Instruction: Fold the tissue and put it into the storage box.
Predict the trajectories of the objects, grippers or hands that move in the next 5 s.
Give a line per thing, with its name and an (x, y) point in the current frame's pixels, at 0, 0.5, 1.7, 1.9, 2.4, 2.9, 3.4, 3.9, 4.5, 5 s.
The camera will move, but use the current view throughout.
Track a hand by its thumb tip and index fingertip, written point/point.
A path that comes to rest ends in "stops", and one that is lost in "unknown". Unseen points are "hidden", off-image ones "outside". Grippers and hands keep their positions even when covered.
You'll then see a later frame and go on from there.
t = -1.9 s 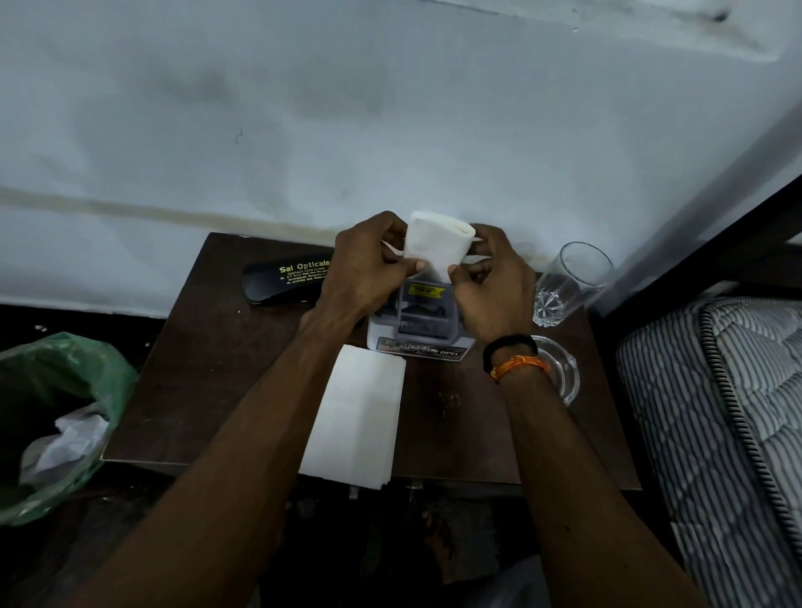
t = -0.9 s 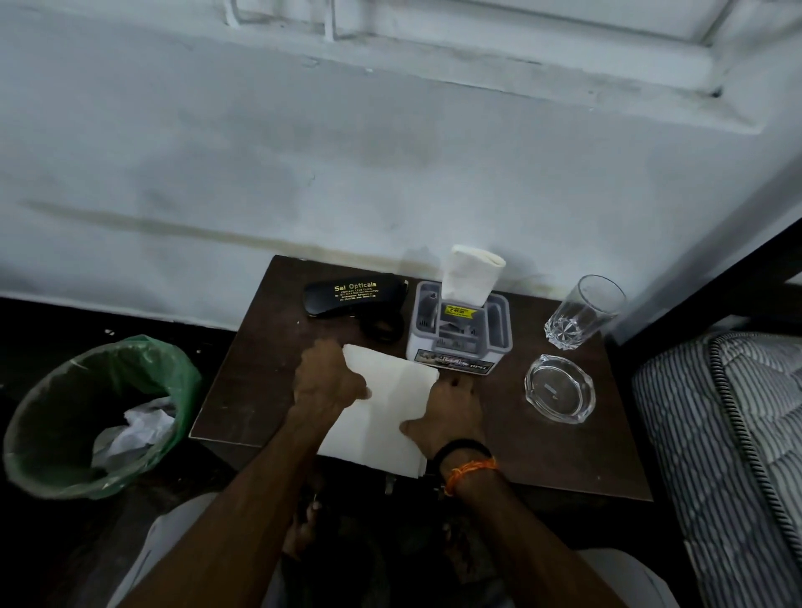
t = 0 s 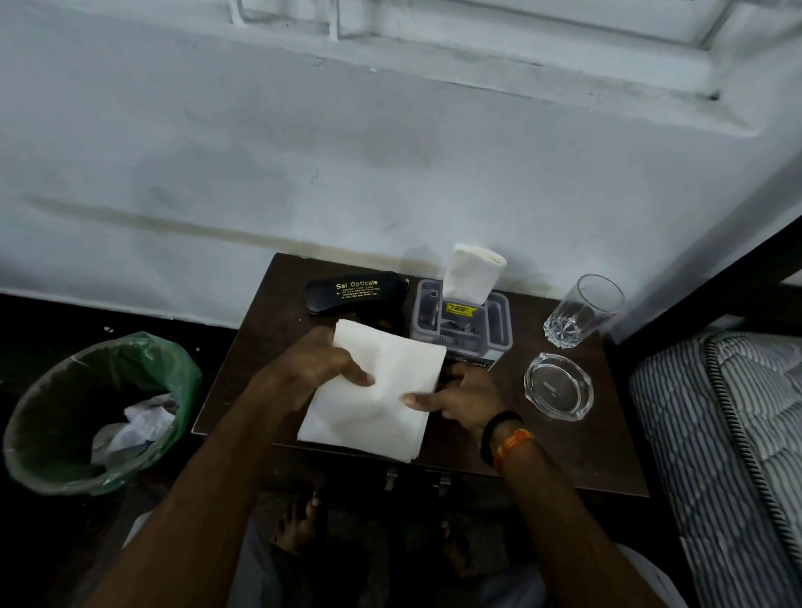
white tissue stack: (373, 389) (399, 341) (404, 351) (406, 350) (416, 360) (423, 346) (424, 355) stops
left hand: (372, 388)/(371, 354) (388, 344)/(389, 305) (389, 346)/(393, 310) (394, 350)/(397, 325) (398, 370)/(395, 339) (399, 367)/(400, 336) (404, 365)/(397, 332) (410, 372)/(404, 337) (421, 379)/(424, 333) (426, 356)/(433, 337)
right hand: (401, 399)/(426, 376) (410, 358)/(416, 318) (421, 359)/(420, 327) (422, 353)/(424, 325) (415, 385)/(425, 347) (414, 374)/(431, 360) (419, 370)/(440, 349) (426, 379)/(437, 351) (414, 384)/(423, 357) (410, 380)/(417, 345)

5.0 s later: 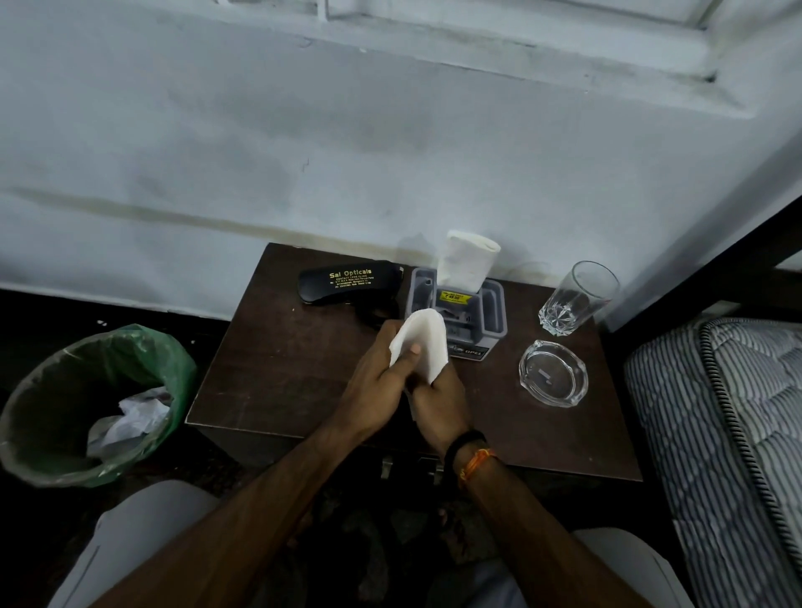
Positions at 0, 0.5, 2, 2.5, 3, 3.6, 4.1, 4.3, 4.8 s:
white tissue stack: (422, 346) (408, 340) (402, 350) (410, 350) (412, 349) (412, 359) (403, 363) (415, 344) (399, 290)
left hand: (419, 343)/(427, 324) (445, 355)/(424, 312) (420, 370)/(433, 338) (423, 369)/(425, 335) (429, 376)/(422, 335) (435, 384)/(429, 339) (431, 373)/(430, 345) (439, 350)/(431, 327) (415, 278)/(419, 271)
right hand: (403, 368)/(411, 333) (397, 377)/(401, 350) (381, 400)/(384, 340) (393, 390)/(402, 334) (399, 403)/(406, 353) (442, 282)/(438, 258) (398, 322)/(405, 288) (474, 273)/(458, 257) (401, 319)/(414, 297)

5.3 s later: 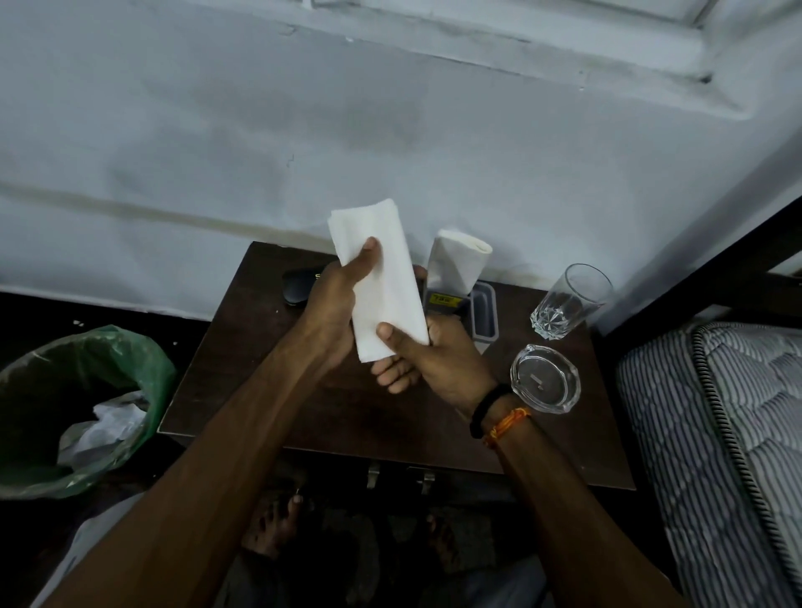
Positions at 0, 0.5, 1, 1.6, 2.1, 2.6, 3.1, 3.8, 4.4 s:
white tissue stack: (380, 280) (400, 274) (456, 250) (462, 258) (463, 262) (459, 278) (453, 278) (454, 275) (460, 281)
left hand: (378, 245)/(403, 264) (404, 242)/(418, 250) (435, 296)/(436, 271) (444, 301)/(436, 292) (441, 301)/(432, 292) (433, 305)/(418, 295) (427, 310)/(413, 296) (441, 308)/(421, 295) (438, 309)/(424, 297)
right hand: (380, 328)/(378, 331) (430, 314)/(422, 302) (459, 286)/(464, 281) (467, 299)/(474, 282) (459, 308)/(470, 292) (461, 312)/(466, 295) (465, 309)/(474, 296) (458, 311)/(465, 286) (471, 302)/(480, 301)

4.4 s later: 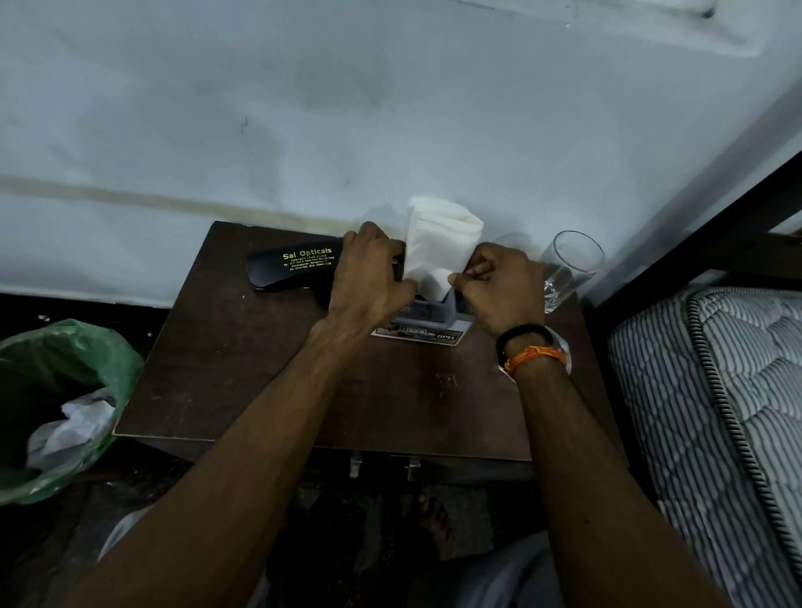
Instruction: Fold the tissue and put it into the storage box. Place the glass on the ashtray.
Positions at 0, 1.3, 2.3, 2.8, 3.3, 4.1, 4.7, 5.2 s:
white tissue stack: (439, 255) (434, 260) (437, 261) (460, 243) stops
folded white tissue bundle: (437, 206) (437, 206) (441, 209) (465, 191) stops
grey plastic storage box: (425, 313) (425, 313) (426, 298) (448, 278) stops
clear drinking glass: (566, 267) (566, 267) (566, 267) (566, 267) (566, 267) (570, 267) (575, 267) (595, 279)
left hand: (416, 286)/(401, 273) (420, 267)/(409, 252) (393, 295)/(377, 293) (412, 273)/(406, 273) (410, 327)/(395, 311) (419, 353)/(403, 321) stops
right hand: (451, 277)/(462, 275) (445, 281)/(453, 246) (463, 301)/(480, 302) (492, 278)/(501, 278) (519, 269)/(515, 278) (524, 262)/(596, 265) (543, 260)/(595, 261) (558, 267)/(618, 268)

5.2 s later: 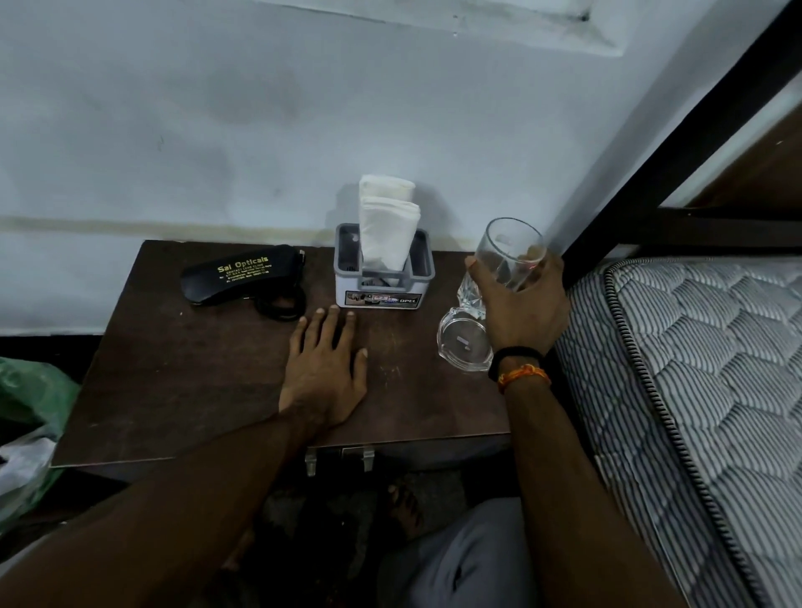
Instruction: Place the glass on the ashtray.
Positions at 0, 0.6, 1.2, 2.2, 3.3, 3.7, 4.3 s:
folded white tissue bundle: (387, 188) (387, 188) (387, 188) (387, 188) (387, 188) (387, 190) (403, 190)
clear drinking glass: (501, 263) (491, 306) (485, 315) (489, 272) (484, 254) stops
clear glass ashtray: (467, 338) (467, 338) (473, 340) (476, 291) (472, 280) stops
left hand: (363, 349)/(348, 315) (363, 350)/(346, 317) (362, 351)/(346, 319) (362, 352)/(348, 319) (369, 354)/(314, 295) (366, 355)/(332, 289) (366, 356)/(346, 290)
right hand: (472, 255)/(527, 251) (463, 306)/(514, 295) (444, 345)/(501, 317) (449, 304)/(483, 284) (408, 331)/(436, 312) (395, 335)/(410, 290) (403, 335)/(417, 293)

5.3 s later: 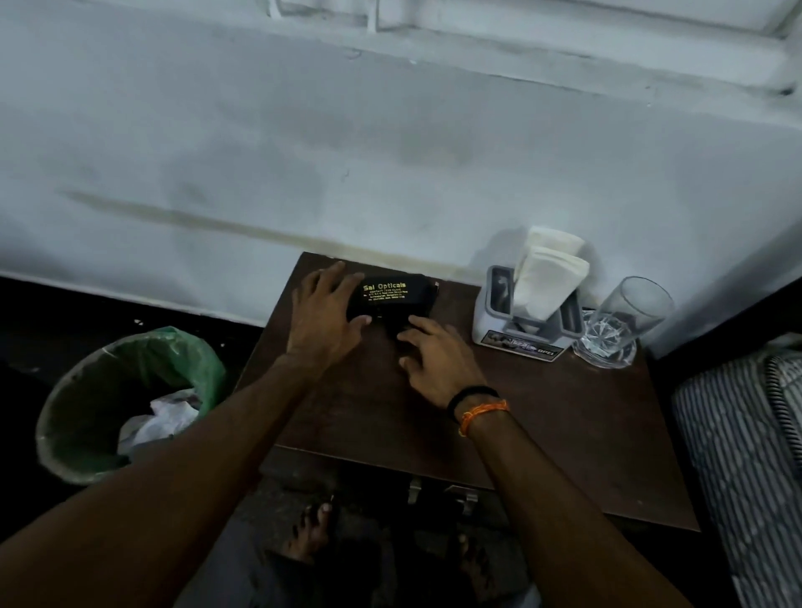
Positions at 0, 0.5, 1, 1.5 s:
black spectacle case: (380, 293) (369, 289) (358, 286) (354, 283)
coiled black cable: (402, 325) (431, 320) (434, 309) (432, 310)
left hand: (365, 321)/(357, 275) (351, 302)/(366, 268) (327, 304)/(347, 267) (319, 302)/(340, 265)
right hand: (406, 358)/(400, 330) (421, 352)/(418, 334) (423, 344)/(429, 324) (427, 340)/(435, 332)

